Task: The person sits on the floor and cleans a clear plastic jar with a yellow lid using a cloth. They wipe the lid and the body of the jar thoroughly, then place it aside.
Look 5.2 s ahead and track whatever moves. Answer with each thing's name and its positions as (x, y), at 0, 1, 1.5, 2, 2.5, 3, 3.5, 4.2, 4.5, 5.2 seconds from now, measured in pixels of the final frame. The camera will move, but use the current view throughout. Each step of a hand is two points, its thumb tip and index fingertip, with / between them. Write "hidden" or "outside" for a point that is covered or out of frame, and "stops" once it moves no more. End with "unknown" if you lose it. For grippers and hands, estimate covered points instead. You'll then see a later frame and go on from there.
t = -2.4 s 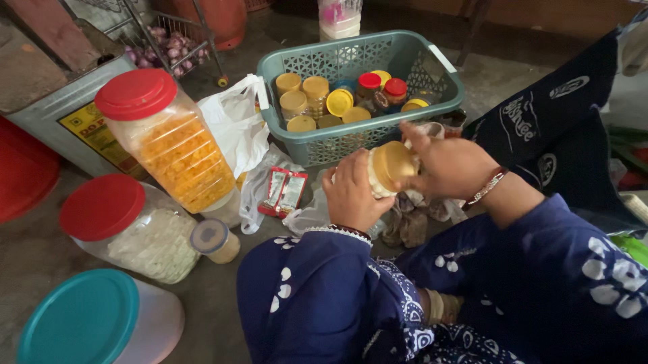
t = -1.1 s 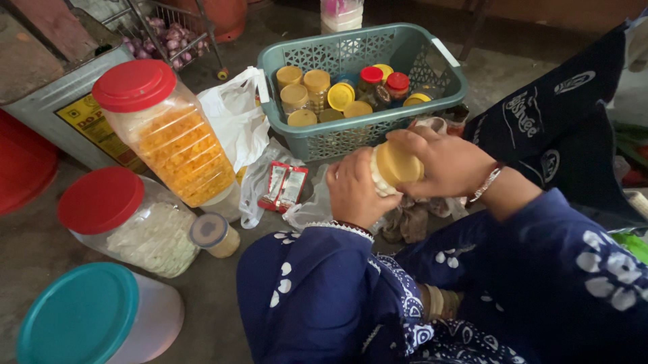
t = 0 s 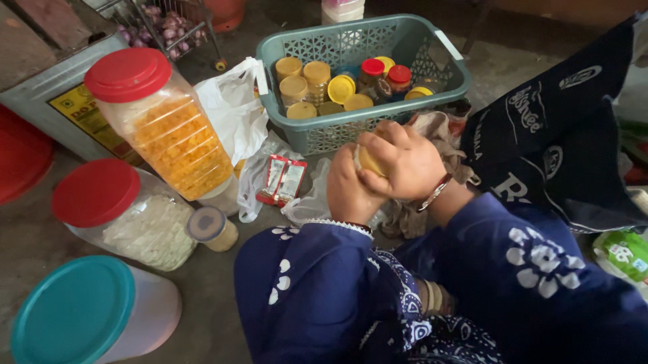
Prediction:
yellow-lidded jar of white powder: (367, 164) (370, 158) (378, 161) (384, 168) (392, 165) (398, 167) (398, 173) (281, 181) (156, 256) (158, 288)
left hand: (390, 172)/(358, 144) (392, 181)/(355, 141) (397, 183)/(360, 146) (359, 152)/(363, 138) (375, 162)/(380, 151) (406, 184)/(390, 145) (410, 189)/(377, 152) (312, 201)/(264, 165) (206, 257)/(148, 240) (195, 276)/(165, 284)
right hand: (361, 173)/(359, 138) (366, 176)/(356, 136) (396, 149)/(389, 115) (414, 145)/(384, 139) (417, 157)/(390, 142) (423, 156)/(411, 104) (406, 163)/(394, 127) (303, 203)/(308, 144) (204, 263)/(182, 207) (220, 286)/(186, 278)

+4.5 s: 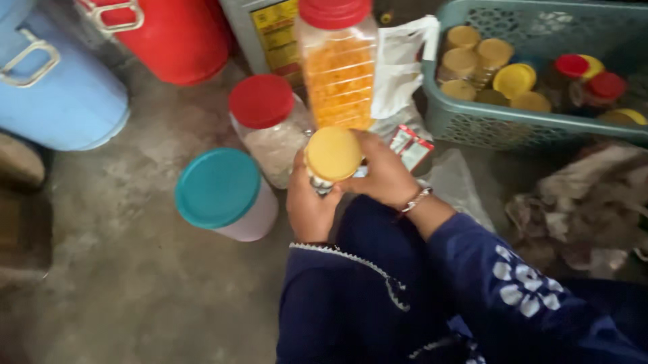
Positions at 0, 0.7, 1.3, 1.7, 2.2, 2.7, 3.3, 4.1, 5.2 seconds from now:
yellow-lidded jar of white powder: (330, 162) (292, 192) (287, 187) stops
left hand: (340, 183)/(305, 146) (306, 195)/(281, 189) (326, 228)/(306, 213) (347, 240)/(333, 223) (507, 194)/(512, 158) outside (641, 273)/outside (592, 253)/(614, 231) (494, 167)/(492, 150)
right hand: (336, 187)/(342, 130) (319, 213)/(296, 193) (323, 194)/(312, 167) (457, 206)/(458, 179) outside outside outside outside outside

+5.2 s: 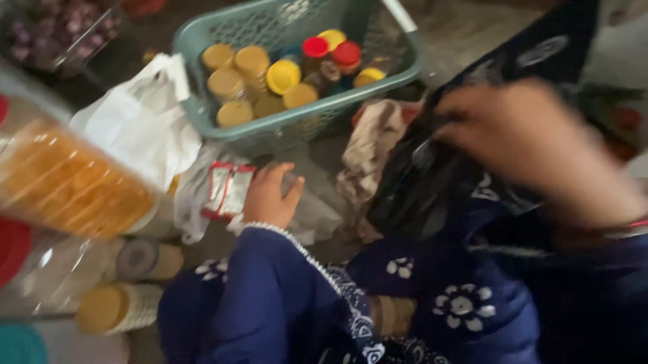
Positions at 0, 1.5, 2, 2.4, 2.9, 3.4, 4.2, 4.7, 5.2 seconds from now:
black plastic bag: (415, 182) (347, 213) (336, 212) (336, 209) (333, 210) (326, 211) (330, 207) (332, 197) (320, 199)
left hand: (300, 181)/(291, 166) (341, 204)/(330, 199) (338, 213)/(325, 203) (323, 217)/(317, 209) (325, 215)/(311, 207) (324, 216)/(313, 206) (305, 233)/(298, 228) (338, 233)/(329, 212) (357, 227)/(349, 220)
right hand: (437, 131)/(435, 108) (360, 197)/(361, 191) (349, 217)/(346, 198) (358, 207)/(355, 199) (355, 213)/(349, 201) (332, 214)/(323, 210) (364, 230)/(354, 174) (353, 204)/(347, 160) (341, 214)/(333, 176)

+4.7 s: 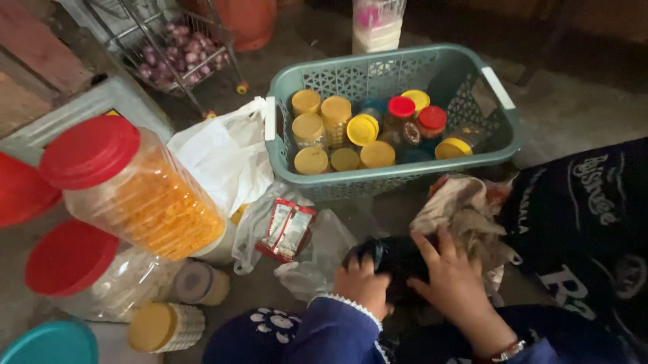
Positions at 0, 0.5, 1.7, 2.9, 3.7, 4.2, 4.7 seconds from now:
black plastic bag: (390, 263) (377, 261) (296, 249) stops
clear textured plastic jar: (312, 139) (312, 139) (312, 139) (380, 166) (412, 239) (413, 241) (369, 237)
yellow jar lid: (308, 126) (308, 126) (308, 126) (433, 165) (467, 249) (470, 255) (475, 270)
left hand: (392, 310)/(384, 282) (417, 311)/(408, 299) (217, 229)/(233, 208) (295, 198)/(300, 187) (377, 245)/(366, 194) (382, 254)/(369, 195) (315, 209)/(344, 186)
right hand: (415, 279)/(417, 229) (397, 286)/(396, 241) (305, 151)/(309, 147) (417, 195)/(436, 134) (470, 279)/(469, 218) (465, 283)/(467, 223) (441, 286)/(481, 284)

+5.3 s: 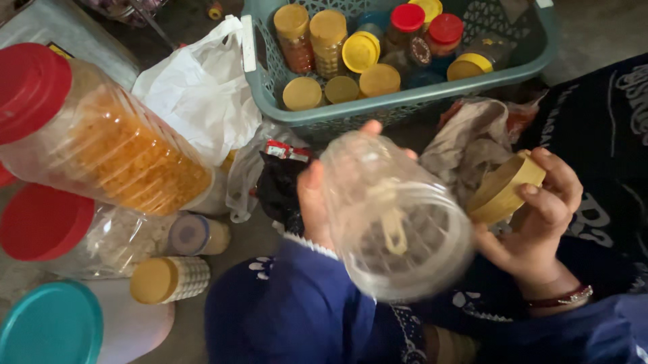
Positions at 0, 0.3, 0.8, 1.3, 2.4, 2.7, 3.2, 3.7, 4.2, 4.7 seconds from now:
clear textured plastic jar: (390, 214) (474, 289) (466, 269) (409, 197) (411, 189) (402, 202) (388, 210) (389, 210) (392, 205) (469, 173)
yellow jar lid: (505, 189) (508, 180) (479, 164) hidden (392, 166) stops
clear textured plastic jar: (306, 105) (306, 105) (306, 105) (306, 105) (306, 105) (306, 105) (309, 103) (317, 57) (346, 130) (364, 183)
yellow jar lid: (302, 93) (302, 93) (302, 93) (302, 93) (302, 93) (302, 93) (306, 94) (260, 57) (279, 144) (346, 171)
left hand: (308, 155)/(378, 123) (350, 253)/(465, 195) (336, 198)/(425, 159) (334, 158)/(384, 134) (294, 136)/(300, 137) (306, 70)/(300, 69) (317, 108)/(305, 67) (278, 82)/(255, 13) (304, 168)/(267, 97) (351, 191)/(352, 142)
right hand: (462, 218)/(525, 190) (490, 214)/(521, 187) (463, 206)/(500, 164) (403, 233)/(402, 189) (413, 218)/(422, 198) (409, 230)/(412, 204) (402, 236)/(398, 211) (402, 237)/(401, 216) (407, 231)/(407, 211) (471, 200)/(490, 178)

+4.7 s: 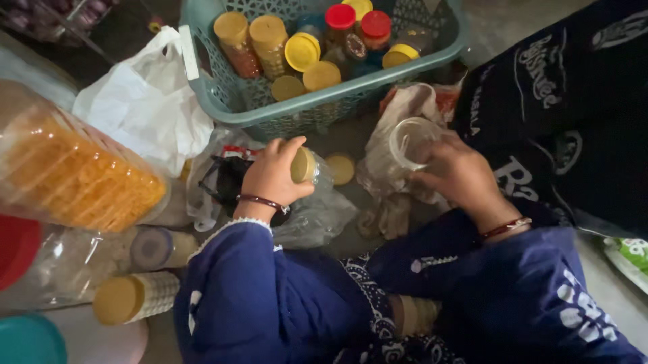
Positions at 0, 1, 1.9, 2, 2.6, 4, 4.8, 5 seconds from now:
clear textured plastic jar: (407, 152) (345, 135) (345, 156) stops
clear textured plastic jar: (318, 174) (302, 182) (326, 203) (326, 203) (334, 221) hidden (320, 194) (320, 194)
yellow jar lid: (302, 166) (287, 170) (295, 168) (279, 169) (289, 190) (345, 192) (359, 179) (362, 189)
beige cleaning cloth: (407, 177) (407, 177) (407, 177) (407, 177) (407, 177) (433, 164) (426, 180) (430, 184)
left hand: (308, 183)/(303, 138) (307, 189)/(298, 146) (316, 177)/(298, 137) (294, 151)/(293, 123) (248, 154)/(298, 138) (307, 167)/(346, 154) (344, 166)/(363, 166) (344, 160)/(367, 164)
right hand: (413, 175)/(426, 154) (357, 150)/(363, 140) (362, 186)/(368, 140) (375, 198)/(373, 162) (350, 259)/(348, 203) (475, 122)/(488, 112) (376, 209)/(362, 198) (384, 217)/(368, 207)

